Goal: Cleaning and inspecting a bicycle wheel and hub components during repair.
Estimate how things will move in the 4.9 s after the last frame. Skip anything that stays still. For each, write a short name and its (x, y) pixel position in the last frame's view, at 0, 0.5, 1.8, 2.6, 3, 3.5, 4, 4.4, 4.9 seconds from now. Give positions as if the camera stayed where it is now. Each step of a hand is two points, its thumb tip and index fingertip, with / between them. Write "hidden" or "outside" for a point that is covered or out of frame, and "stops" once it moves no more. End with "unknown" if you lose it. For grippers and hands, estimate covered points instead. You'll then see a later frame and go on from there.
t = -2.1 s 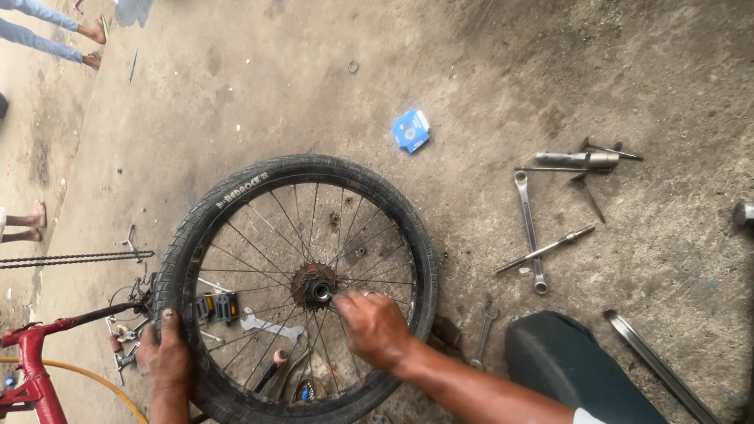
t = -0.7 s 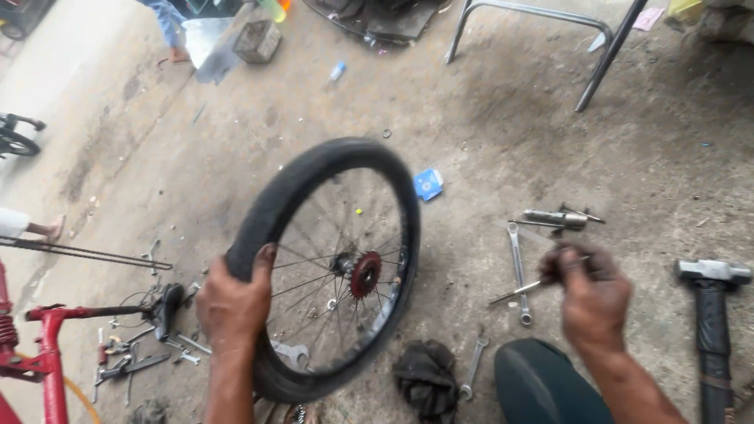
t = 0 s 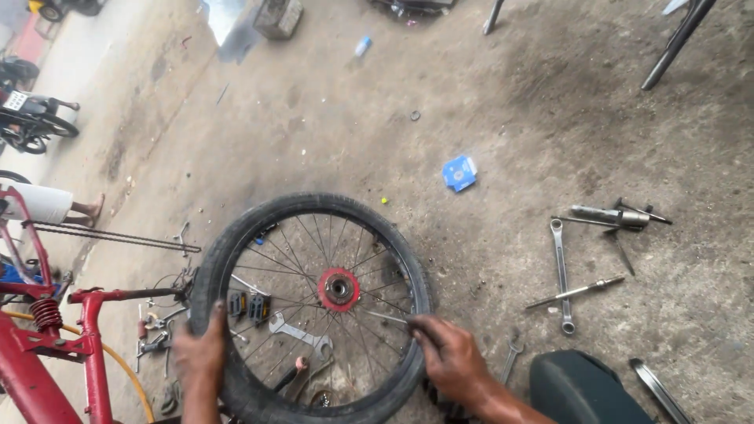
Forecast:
bicycle wheel with black tire and red sprocket: (316, 306) (323, 292) (320, 289) (324, 285) (327, 287) (309, 293) (312, 297) (322, 295) (328, 292)
thin metal pick rod: (394, 318) (386, 301) (360, 278) (363, 288) (369, 276) (414, 307) (427, 323) (426, 321) (425, 295)
left hand: (223, 304)/(201, 325) (224, 314)/(215, 329) (218, 298)/(212, 316) (229, 291)/(217, 304) (229, 295)/(221, 312) (207, 309)/(196, 322) (211, 307)/(202, 319) (221, 311)/(205, 331) (255, 319)/(223, 334)
right hand: (419, 332)/(409, 318) (404, 314)/(397, 306) (379, 282)/(366, 280) (368, 296)/(359, 291) (371, 283)/(366, 283) (428, 321)/(421, 317) (437, 338)/(433, 334) (438, 329)/(436, 325) (450, 304)/(443, 302)

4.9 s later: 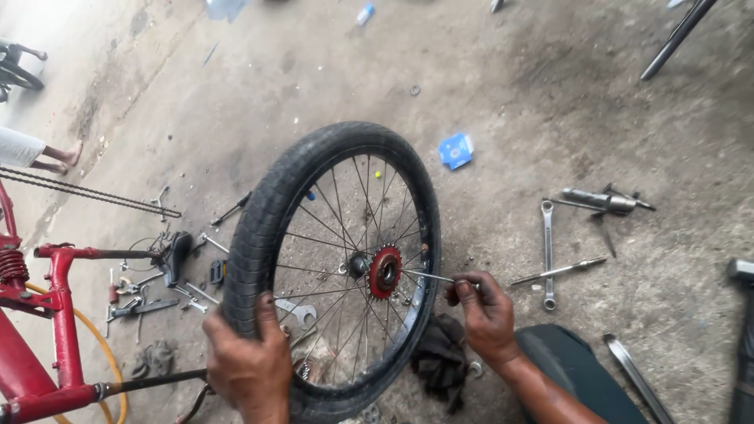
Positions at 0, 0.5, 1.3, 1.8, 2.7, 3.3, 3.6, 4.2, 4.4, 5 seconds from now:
bicycle wheel with black tire and red sprocket: (336, 271) (331, 282) (328, 278) (331, 277) (330, 274) (328, 274) (330, 271) (331, 272) (323, 275) (317, 275)
thin metal pick rod: (434, 277) (397, 284) (389, 272) (383, 276) (374, 256) (382, 258) (382, 264) (381, 275) (380, 274) (363, 274)
left hand: (261, 296)/(225, 312) (250, 303)/(209, 316) (238, 300)/(217, 318) (239, 297)/(218, 315) (238, 294)/(216, 311) (237, 292)/(215, 309) (237, 290)/(214, 304) (230, 288)/(210, 301) (219, 296)/(203, 315) (212, 298)/(202, 316)
right hand: (459, 286)/(452, 284) (406, 289)/(405, 286) (394, 274)/(393, 272) (388, 281)/(387, 280) (381, 254)/(383, 263) (384, 255)/(384, 262) (371, 257)/(377, 263) (390, 278)/(386, 278) (388, 279)/(384, 278) (379, 285)/(365, 275)

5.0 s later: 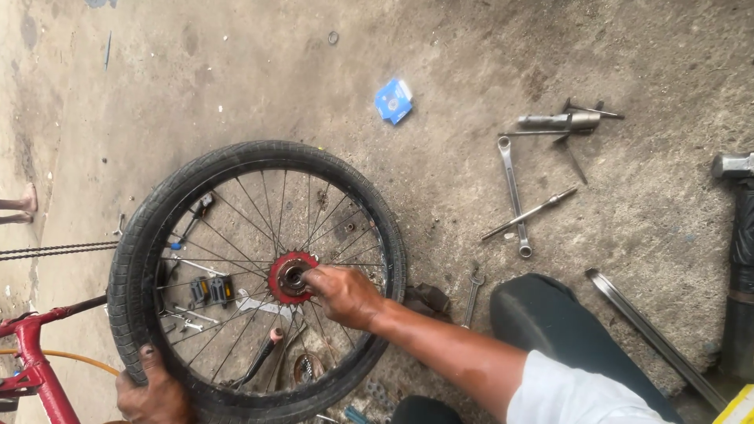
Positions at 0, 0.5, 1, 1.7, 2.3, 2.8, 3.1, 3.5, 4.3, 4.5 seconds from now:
thin metal pick rod: (302, 276) (297, 276) (306, 273) (293, 283) (292, 288) (287, 284) (285, 285) (287, 268) (284, 278) (282, 285)
left hand: (145, 346)/(147, 361) (150, 345)/(151, 358) (155, 343)/(159, 359) (159, 342)/(161, 358) (160, 339)/(164, 355) (157, 339)/(163, 355) (157, 339)/(164, 355) (159, 338)/(163, 353) (157, 340)/(165, 358) (155, 349)/(168, 366)
right hand: (322, 283)/(304, 276) (317, 286)/(306, 283) (318, 285)/(310, 279) (313, 288)/(302, 281) (310, 295)/(298, 289) (305, 292)/(294, 284) (302, 293)/(293, 285) (300, 272)/(295, 271) (298, 283)/(292, 276) (300, 292)/(292, 284)

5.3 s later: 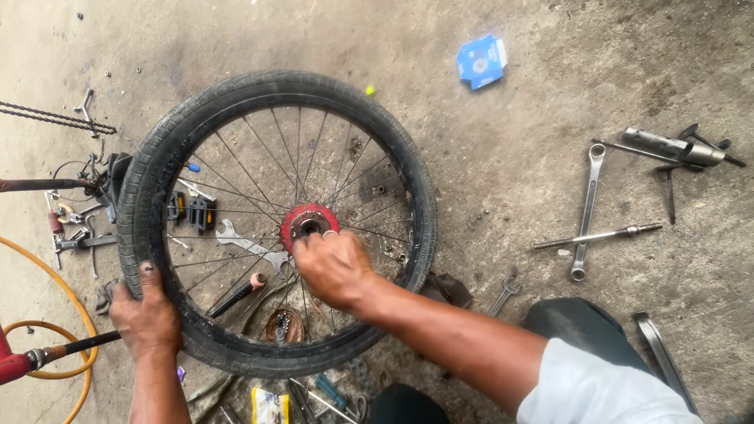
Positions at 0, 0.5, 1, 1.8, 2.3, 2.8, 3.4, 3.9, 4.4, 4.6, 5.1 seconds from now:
thin metal pick rod: (326, 237) (330, 235) (406, 224) (330, 228) (329, 240) (347, 236) (328, 231) (323, 232) (437, 193) (547, 208) (623, 196)
left hand: (147, 263)/(153, 282) (146, 265)/(152, 283) (144, 271)/(151, 291) (160, 268)/(161, 276) (161, 266)/(162, 278) (160, 265)/(162, 283) (164, 265)/(167, 283) (162, 266)/(168, 286) (160, 266)/(166, 287) (160, 268)/(165, 287) (155, 267)/(158, 279)
right hand: (308, 249)/(309, 247) (341, 242)/(340, 242) (432, 236)/(425, 236) (334, 235)/(332, 231) (337, 254)/(329, 243) (366, 248)/(363, 245) (342, 245)/(333, 243) (336, 242)/(329, 234) (480, 204)/(472, 200) (569, 194)/(567, 187) (593, 183)/(598, 170)

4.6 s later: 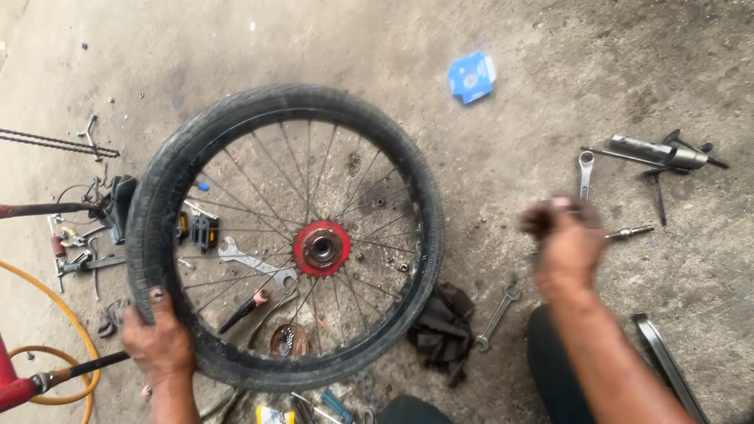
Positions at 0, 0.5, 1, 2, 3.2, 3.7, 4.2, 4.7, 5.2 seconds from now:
bicycle wheel with black tire and red sprocket: (290, 239) (288, 237) (341, 226) (393, 281) (389, 339) (420, 386) outside hidden hidden
thin metal pick rod: (536, 212) (625, 212) stops
left hand: (157, 287)/(162, 307) (152, 286)/(155, 299) (271, 359)/(273, 361) (289, 394)/(278, 376) outside/(227, 370) outside/(244, 397) unknown
right hand: (556, 197)/(554, 190) (578, 187)/(582, 174) (503, 146)/(479, 152) (633, 274)/(608, 236) (727, 197)/(658, 235) (634, 246)/(594, 206) outside unknown

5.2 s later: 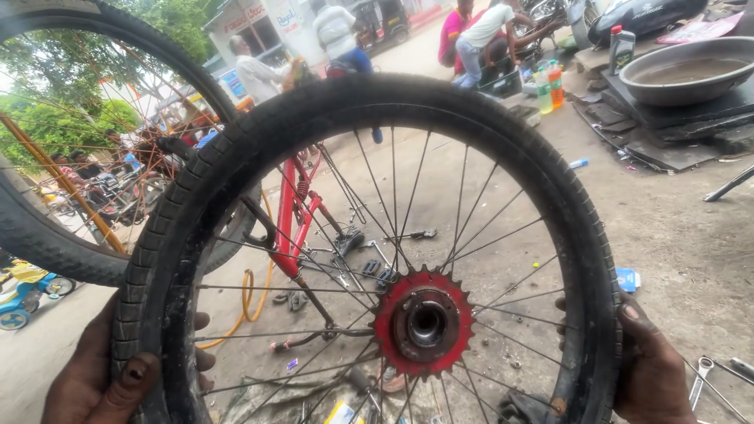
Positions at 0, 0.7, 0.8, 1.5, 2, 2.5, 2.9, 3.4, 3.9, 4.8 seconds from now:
bicycle wheel with black tire and red sprocket: (377, 304) (401, 282) (411, 261) (550, 333) (562, 352) (538, 254) (554, 327) (522, 347) (460, 343) (313, 345)
left hand: (151, 347)/(142, 291) (183, 337)/(180, 300) (207, 322)/(203, 315) (444, 335)/(419, 303) (436, 330)/(439, 322) (350, 308)/(354, 309) (449, 294)/(454, 298) (406, 300)/(402, 298) (324, 360)/(317, 321) (56, 423)/(32, 374)
right hand: (629, 306)/(586, 288) (673, 294)/(628, 265) (692, 268)/(660, 244) outside/(727, 296) outside/(745, 337) outside (732, 261)/(687, 286) (666, 336)/(659, 353) (608, 339)/(608, 318) (554, 301)/(507, 306)

